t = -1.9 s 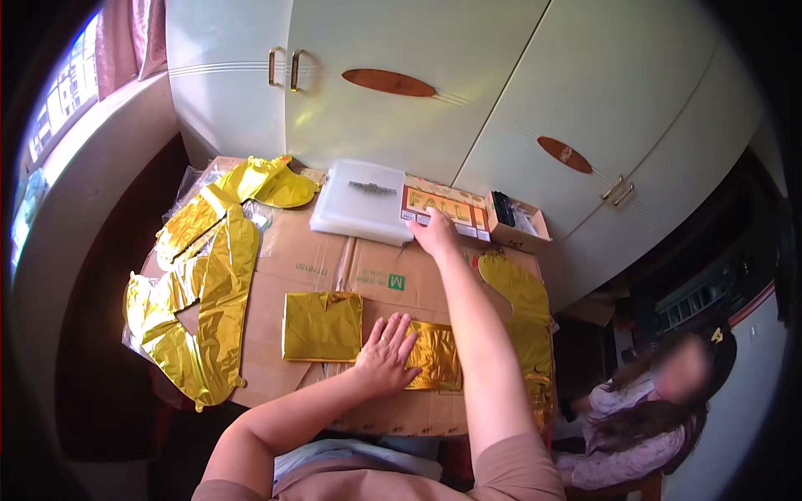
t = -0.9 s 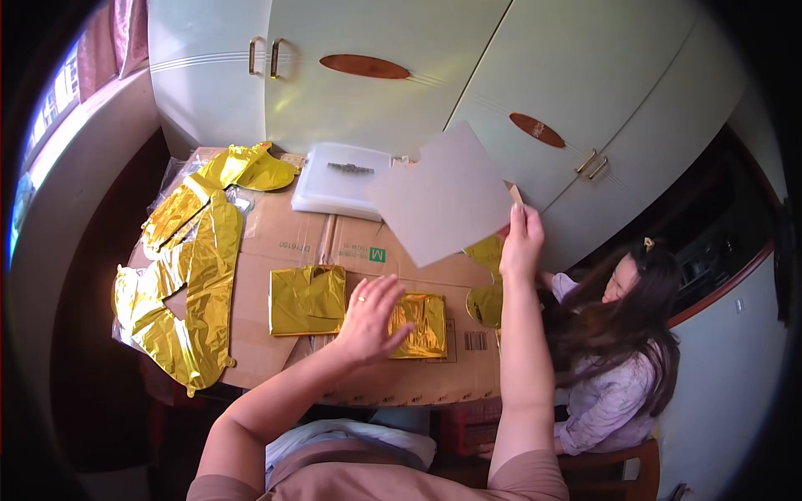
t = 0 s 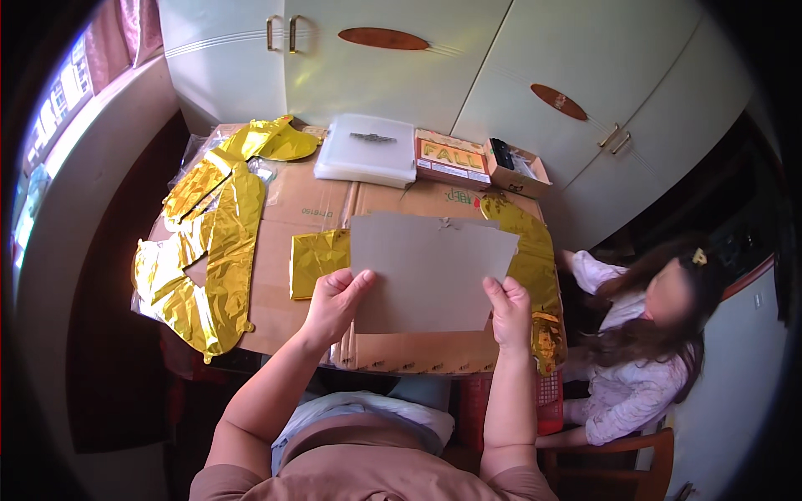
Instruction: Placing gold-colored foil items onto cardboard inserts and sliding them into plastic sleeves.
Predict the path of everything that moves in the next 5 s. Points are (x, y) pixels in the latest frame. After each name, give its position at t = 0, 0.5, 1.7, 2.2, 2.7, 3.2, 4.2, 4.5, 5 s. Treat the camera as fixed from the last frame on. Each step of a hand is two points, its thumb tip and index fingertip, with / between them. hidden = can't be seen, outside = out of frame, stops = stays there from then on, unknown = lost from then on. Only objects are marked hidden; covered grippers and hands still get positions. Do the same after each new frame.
grey cardboard insert with hang hole: (420, 276) (390, 279) (354, 288) (314, 271) (298, 304) (317, 303) (404, 310) (418, 311) (415, 311)
grey cardboard insert with printed front: (491, 249) (477, 180) (440, 170) stops
folded gold foil balloon: (429, 302) (429, 302) (429, 302) (425, 291) (415, 346) (412, 354) (476, 311) (425, 300) (419, 312)
left hand: (369, 273)/(379, 279) (344, 273)/(347, 283) (317, 286)/(322, 270) (269, 273)/(272, 257) (254, 305)/(256, 289) (272, 304)/(274, 289) (379, 300)/(384, 289) (376, 293)/(382, 291) (395, 305)/(389, 291)
right hand: (486, 280)/(480, 276) (508, 187)/(505, 187) (467, 283)/(467, 276) (444, 276)/(446, 253) (440, 339)/(434, 303) (408, 385)/(409, 363) (529, 299)/(524, 288) (460, 294)/(447, 282) (422, 346)/(420, 321)

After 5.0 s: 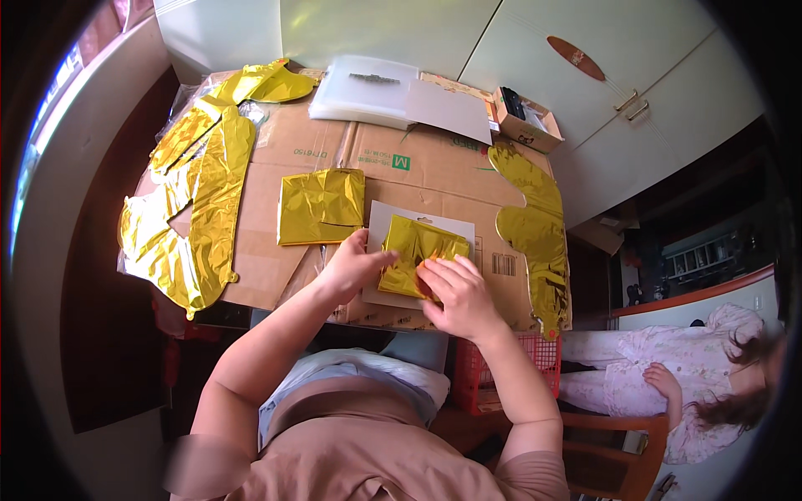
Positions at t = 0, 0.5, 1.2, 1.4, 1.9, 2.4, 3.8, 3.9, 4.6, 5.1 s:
left hand: (396, 250)/(391, 235) (393, 266)/(388, 232) (394, 263)/(383, 236) (391, 261)/(380, 232) (391, 265)/(371, 218) (410, 282)/(420, 235) (410, 283)/(412, 228) (411, 279)/(412, 228) (374, 265)/(374, 242) (380, 295)/(388, 269)
right hand: (424, 296)/(423, 269) (450, 249)/(453, 231) (441, 246)/(445, 241) (440, 242)/(445, 236) (461, 236)/(465, 224) (463, 243)/(466, 229) (456, 255)/(461, 239) (458, 254)/(462, 234) (441, 266)/(445, 237) (443, 266)/(446, 237)

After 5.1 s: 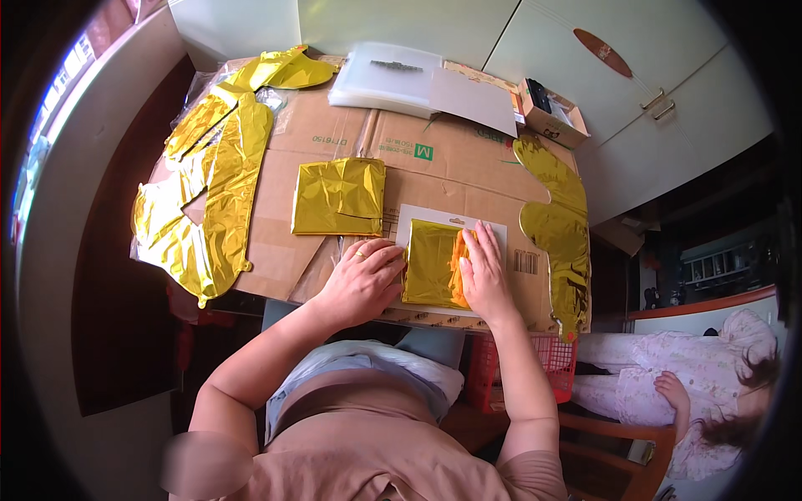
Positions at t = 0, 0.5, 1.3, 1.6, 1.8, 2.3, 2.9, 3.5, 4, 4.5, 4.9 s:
clear plastic sleeve: (388, 76) (388, 76) (388, 76) (388, 76) (388, 76) (388, 76) (388, 76) (388, 76) (385, 76) (432, 140) (458, 221)
left hand: (397, 288)/(406, 262) (394, 286)/(405, 255) (435, 285)/(432, 233) (435, 285)/(433, 233) (437, 282)/(435, 227) (394, 300)/(405, 261) (378, 299)/(389, 289) (385, 107)/(385, 90) (366, 113)/(376, 100) (395, 138)/(396, 132) (406, 217)/(408, 210)
right hand: (463, 260)/(467, 230) (461, 261)/(465, 230) (460, 260)/(463, 228) (462, 258)/(467, 228) (470, 254)/(474, 225) (515, 232)/(514, 215) (507, 152)/(515, 142) (491, 120)/(491, 114) (421, 130)/(419, 103) (466, 148)/(467, 146) (497, 247)/(500, 240)

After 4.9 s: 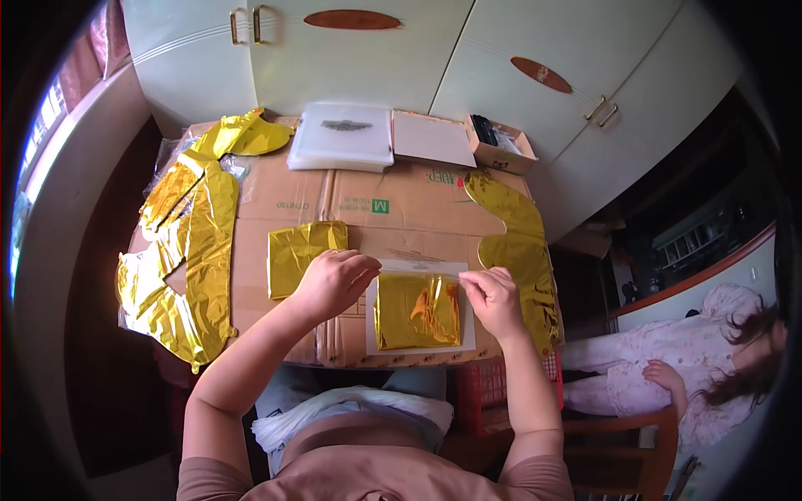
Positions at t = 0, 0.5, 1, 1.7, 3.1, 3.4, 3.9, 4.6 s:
grey cardboard insert with hang hole: (420, 307) (420, 307) (420, 307) (420, 307) (420, 307) (420, 307) (417, 335) (428, 381)
folded gold foil balloon: (417, 311) (417, 311) (417, 311) (417, 311) (417, 311) (417, 311) (415, 339) (435, 388)
clear plastic sleeve: (421, 271) (435, 247) (418, 268) (428, 292) (432, 232) (432, 234) (431, 241) (428, 253)
left hand: (375, 273)/(376, 266) (404, 213)/(392, 167) (366, 203)/(356, 183) (372, 204)/(362, 189) (391, 236)/(384, 230) (391, 238)/(383, 232) (391, 242)/(385, 234) (396, 258)/(393, 253)
right hand: (463, 285)/(464, 279) (468, 237)/(461, 238) (437, 283)/(427, 269) (423, 280)/(421, 268) (431, 366)/(453, 298) (424, 381)/(433, 314) (432, 369)/(429, 340) (466, 381)/(468, 373)

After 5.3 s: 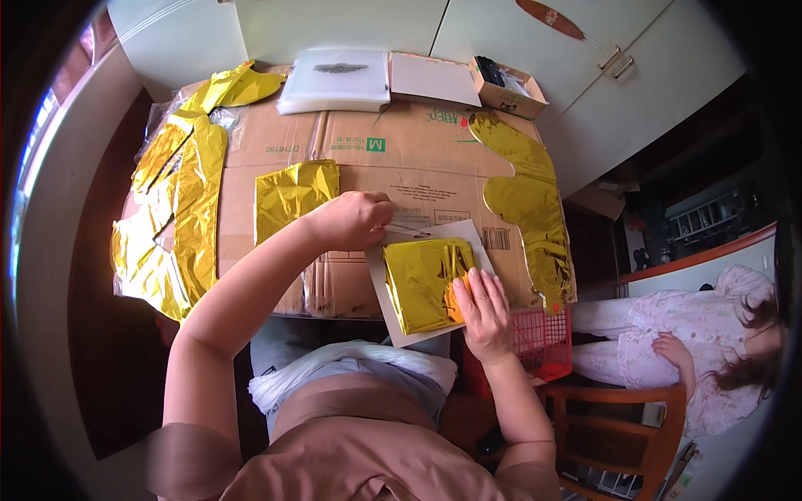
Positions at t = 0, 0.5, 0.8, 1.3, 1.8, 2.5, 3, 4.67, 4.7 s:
folded gold foil balloon: (431, 284) (430, 285) (433, 283) (431, 280) (428, 279) (424, 263) (426, 267) (417, 269) (417, 269)
left hand: (380, 226)/(384, 220) (381, 222)/(382, 212) (377, 225)/(377, 220) (371, 227)/(376, 220) (365, 231)/(363, 227) (363, 229)/(382, 211) (383, 233)/(378, 229) (392, 228)/(387, 221) (394, 229)/(388, 221)
right hand: (463, 301)/(457, 280) (461, 305)/(459, 281) (461, 309)/(461, 284) (459, 311)/(459, 284) (456, 311)/(456, 284) (456, 300)/(452, 271) (443, 307)/(455, 268) (417, 252)/(428, 226) (417, 251)/(428, 225)

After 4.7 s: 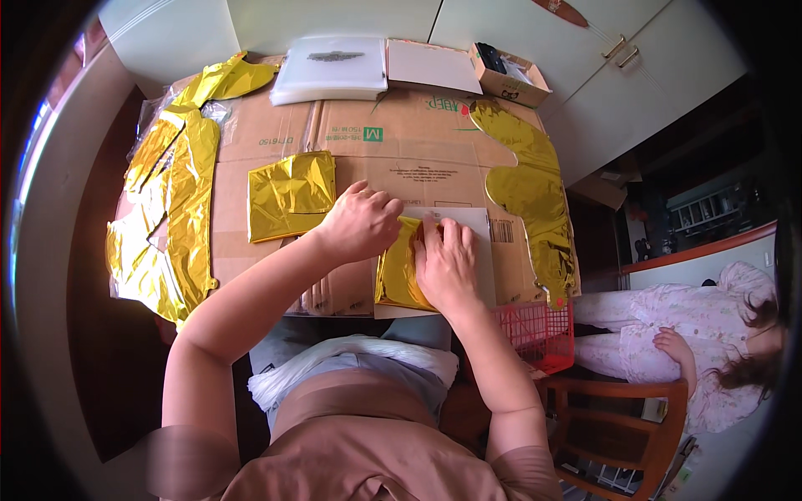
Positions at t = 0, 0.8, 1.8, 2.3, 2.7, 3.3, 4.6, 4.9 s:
grey cardboard insert with hang hole: (432, 261) (434, 260) (433, 260) (433, 259) (432, 261) (431, 247) (429, 240) (426, 235)
folded gold foil balloon: (416, 263) (427, 262) (432, 258) (431, 255) (432, 257) (424, 255) (436, 250) (429, 236)
left hand: (392, 222)/(386, 214) (412, 228)/(410, 220) (396, 231)/(409, 219) (396, 209)/(405, 175) (395, 208)/(405, 177) (397, 219)/(408, 190) (429, 246)/(445, 226) (410, 276)/(403, 219)
right hand: (417, 245)/(428, 217) (449, 261)/(463, 234) (447, 291)/(465, 250) (451, 313)/(448, 287) (449, 309)/(452, 277) (453, 298)/(452, 262) (475, 277)/(466, 253) (481, 265)/(460, 236)

